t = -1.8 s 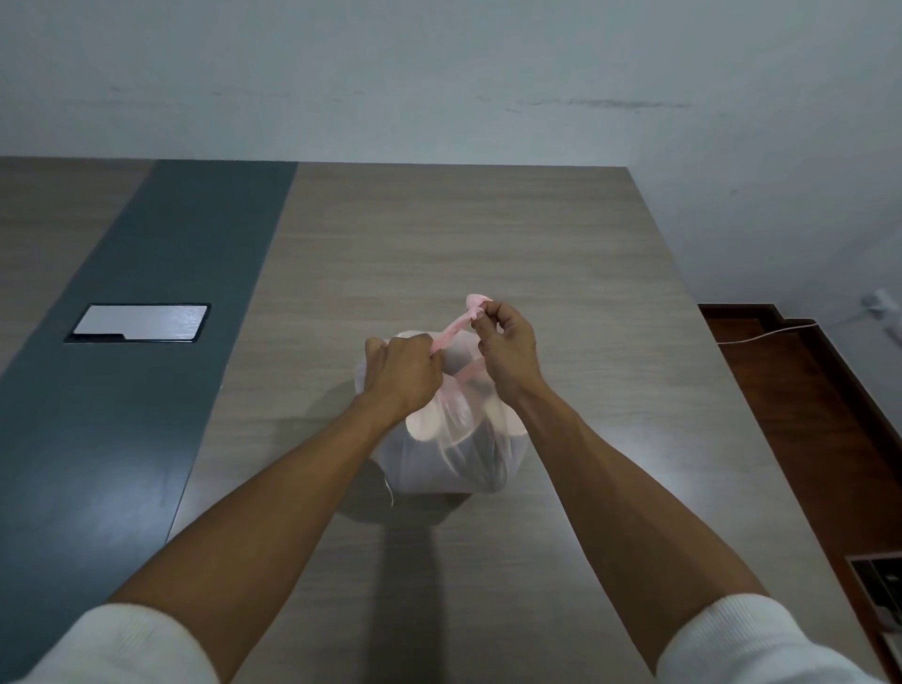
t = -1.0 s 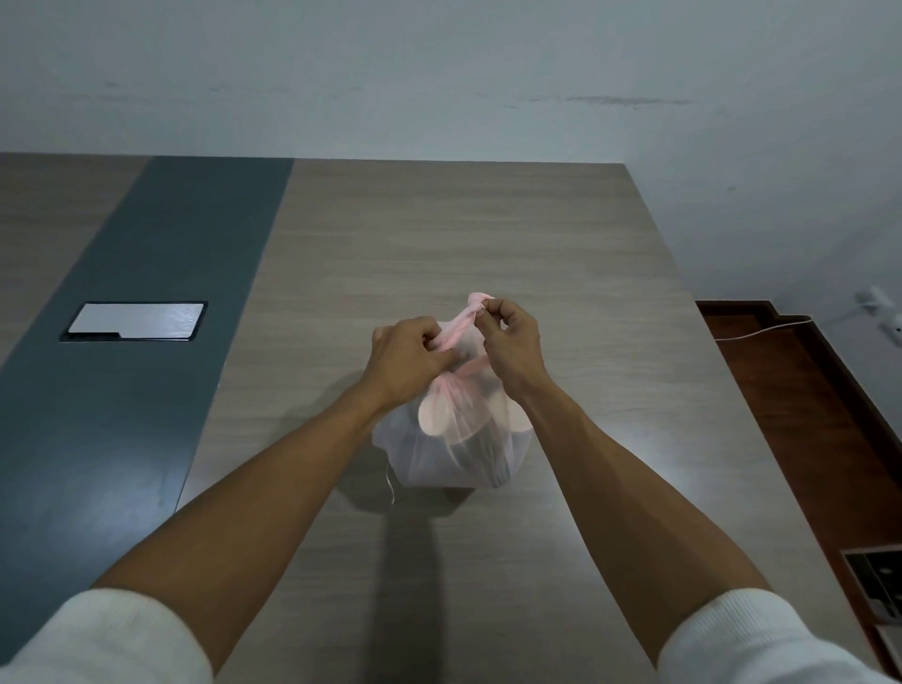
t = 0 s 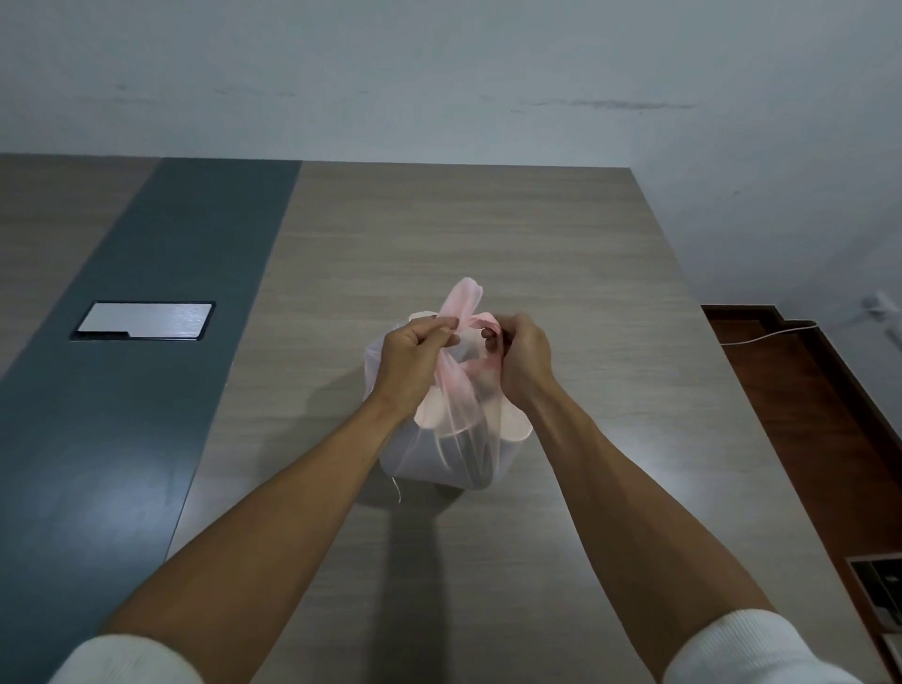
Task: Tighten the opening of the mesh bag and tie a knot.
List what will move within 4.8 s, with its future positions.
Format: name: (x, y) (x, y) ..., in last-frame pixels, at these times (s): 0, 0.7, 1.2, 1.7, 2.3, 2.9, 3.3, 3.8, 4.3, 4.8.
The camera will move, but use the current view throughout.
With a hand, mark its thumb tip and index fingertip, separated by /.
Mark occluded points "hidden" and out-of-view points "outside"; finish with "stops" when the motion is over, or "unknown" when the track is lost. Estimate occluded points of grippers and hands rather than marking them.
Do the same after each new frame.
pink mesh bag of paper cups: (450, 413) (443, 428) (443, 442) (437, 437) (444, 432) (435, 421) (445, 431) (448, 439) (438, 439) (439, 440)
left hand: (448, 331)/(457, 325) (446, 359)/(440, 346) (441, 360)/(445, 345) (433, 351)/(422, 351) (440, 341)/(416, 352) (414, 348)/(378, 365) (415, 358)/(381, 376) (434, 357)/(431, 344) (449, 356)/(435, 348) (442, 353)/(430, 354)
right hand: (497, 333)/(488, 338) (479, 361)/(479, 328) (446, 355)/(452, 337) (451, 332)/(446, 339) (468, 324)/(468, 337) (480, 381)/(490, 400) (492, 378)/(490, 376) (466, 362)/(468, 342) (454, 352)/(463, 339) (448, 359)/(446, 349)

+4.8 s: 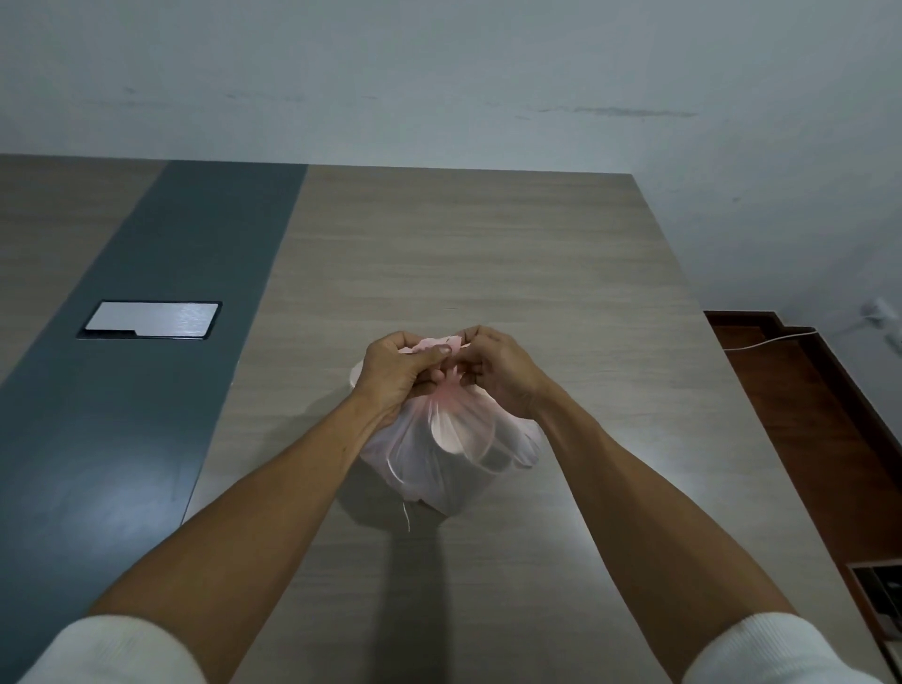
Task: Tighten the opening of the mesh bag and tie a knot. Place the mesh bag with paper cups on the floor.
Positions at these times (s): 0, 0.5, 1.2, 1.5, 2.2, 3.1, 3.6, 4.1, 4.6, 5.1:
pink mesh bag of paper cups: (445, 437) (449, 440) (451, 438) (444, 436) (425, 415) (431, 422) (619, 451) outside outside outside
left hand: (449, 351)/(437, 352) (451, 370)/(431, 366) (438, 364)/(432, 371) (455, 369)/(432, 354) (405, 346)/(387, 346) (386, 388)/(362, 394) (591, 393)/(563, 390) outside outside outside
right hand: (455, 357)/(453, 347) (465, 334)/(463, 344) (457, 342)/(453, 335) (471, 344)/(460, 335) (463, 364)/(473, 373) (482, 396)/(508, 377) (711, 474)/(766, 466) outside outside outside

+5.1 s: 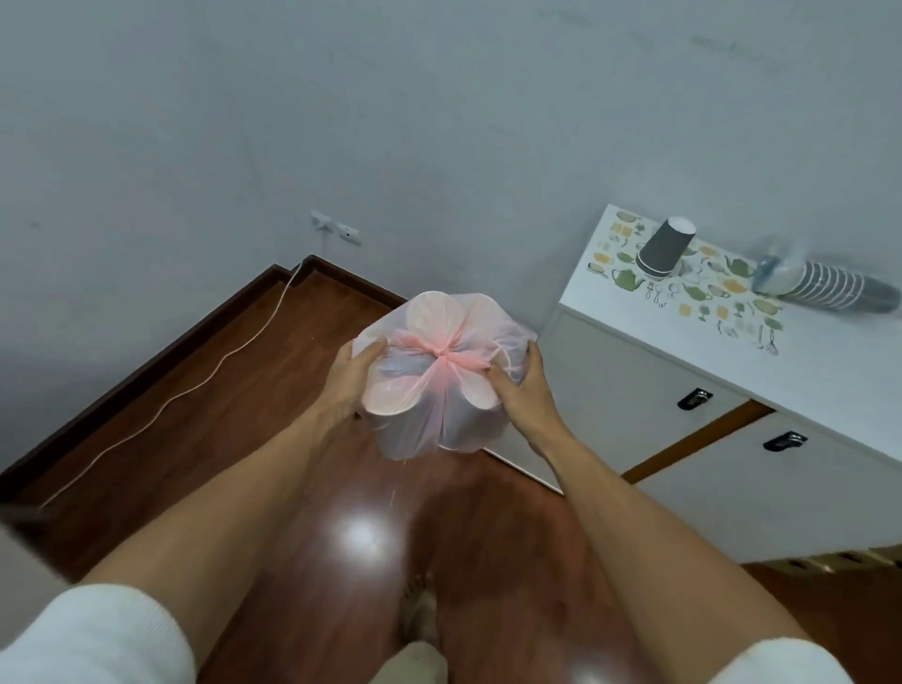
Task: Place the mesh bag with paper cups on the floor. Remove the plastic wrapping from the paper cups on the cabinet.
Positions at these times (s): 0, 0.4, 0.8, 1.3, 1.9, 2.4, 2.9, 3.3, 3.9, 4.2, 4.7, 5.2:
pink mesh bag of paper cups: (443, 372) (430, 297) (432, 270) (420, 309) (421, 357) (434, 350) (436, 352) (436, 352) (436, 352) hidden hidden hidden
left hand: (385, 338)/(369, 342) (392, 256)/(375, 262) (409, 237)/(391, 238) (403, 291)/(389, 283) (405, 340)/(395, 341) (410, 342)/(407, 347) (411, 311)/(405, 311) (431, 238)/(423, 245) (554, 221)/(538, 226) (651, 257)/(628, 256) (758, 284)/(736, 282) (813, 257)/(786, 266)
right hand: (482, 358)/(516, 338) (466, 266)/(503, 262) (461, 241)/(493, 247) (440, 296)/(460, 298) (438, 348)/(451, 354) (439, 350)/(452, 356) (430, 326)/(429, 328) (456, 261)/(450, 259) (597, 259)/(594, 254) (701, 294)/(695, 287) (813, 329)/(803, 321) (866, 301)/(866, 291)

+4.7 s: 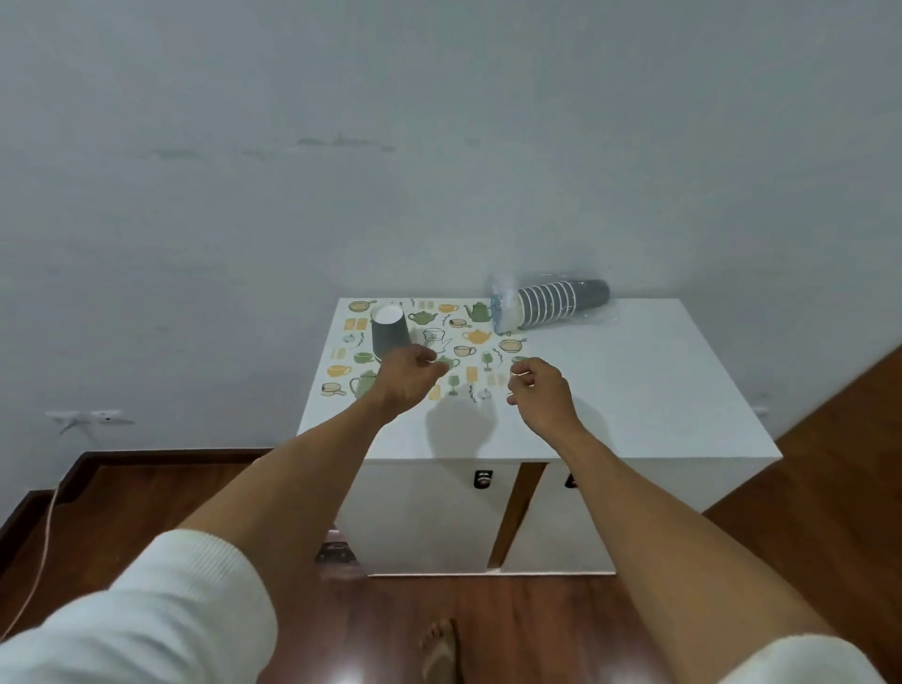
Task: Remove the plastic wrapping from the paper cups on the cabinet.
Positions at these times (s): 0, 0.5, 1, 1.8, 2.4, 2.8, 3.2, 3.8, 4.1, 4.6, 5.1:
clear plastic cup wrapping: (538, 303) (538, 303) (549, 300) (550, 301) (533, 325) (508, 324) (511, 320) (493, 290) (457, 301) (459, 318) (455, 321)
stack of gray paper cups: (533, 306) (533, 306) (535, 302) (521, 296) (481, 311) (477, 316) (481, 312) (442, 266) (385, 254) (387, 305) (387, 303)
stack of gray paper cups: (581, 296) (581, 296) (569, 296) (559, 303) (535, 318) (517, 324) (519, 320) (502, 290) (468, 302) (467, 319) (463, 320)
left hand: (447, 364)/(437, 363) (499, 301)/(486, 315) (513, 301)/(505, 304) (505, 273)/(507, 278) (477, 306)/(479, 297) (486, 333)/(482, 293) (491, 326)/(491, 294) (439, 291)/(430, 257) (404, 273)/(375, 248) (401, 322)/(378, 297) (397, 280)/(363, 253)
right hand: (519, 381)/(510, 374) (562, 319)/(561, 307) (575, 316)/(577, 264) (586, 328)/(582, 302) (586, 349)/(582, 296) (516, 343)/(516, 304) (523, 337)/(518, 299) (509, 309)/(508, 271) (476, 320)/(474, 286) (472, 339)/(475, 304) (465, 343)/(468, 302)

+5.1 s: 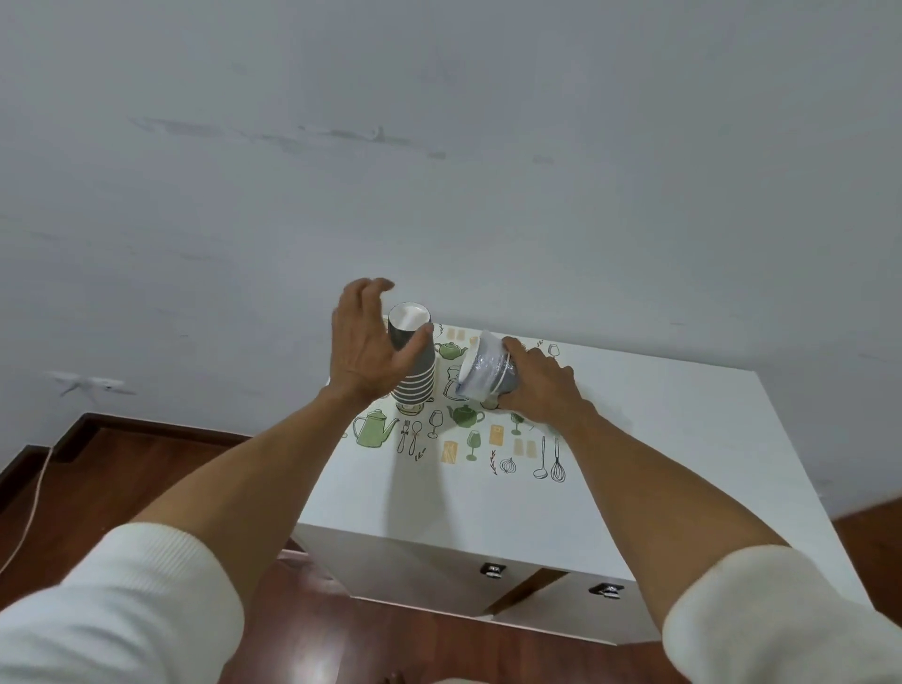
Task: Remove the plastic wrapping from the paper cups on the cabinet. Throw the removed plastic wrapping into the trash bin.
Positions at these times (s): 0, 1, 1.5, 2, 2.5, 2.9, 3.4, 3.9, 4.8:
clear plastic cup wrapping: (488, 368) (581, 316) (512, 337) (485, 383) (485, 383) (492, 384) (581, 393) (582, 382) (495, 459)
stack of gray paper cups: (498, 371) (542, 315) (439, 248) (417, 286) (412, 312) stops
left hand: (427, 327)/(389, 286) (538, 344)/(512, 297) (462, 291)/(424, 251) (442, 327)/(401, 288) (438, 351)/(398, 318) (460, 393)/(435, 388) (569, 351)/(541, 354) (572, 369)/(547, 368) (480, 451)/(477, 450)
right hand: (497, 402)/(507, 351) (611, 335)/(598, 324) (541, 346)/(535, 333) (489, 405)/(506, 363) (491, 403)/(509, 361) (509, 402)/(510, 364) (590, 339)/(575, 348) (599, 362)/(607, 360) (529, 420)/(525, 418)

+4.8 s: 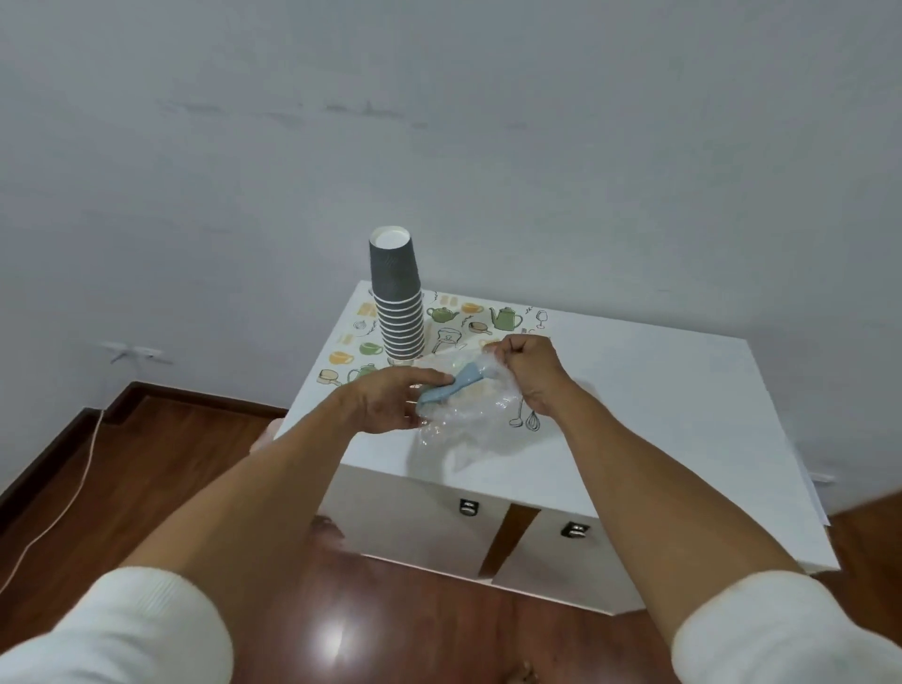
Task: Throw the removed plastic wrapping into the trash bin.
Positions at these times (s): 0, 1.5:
clear plastic cup wrapping: (467, 399) (247, 415)
left hand: (449, 387)/(451, 390) (213, 426)/(209, 412)
right hand: (503, 368)/(495, 362) (267, 435)/(273, 425)

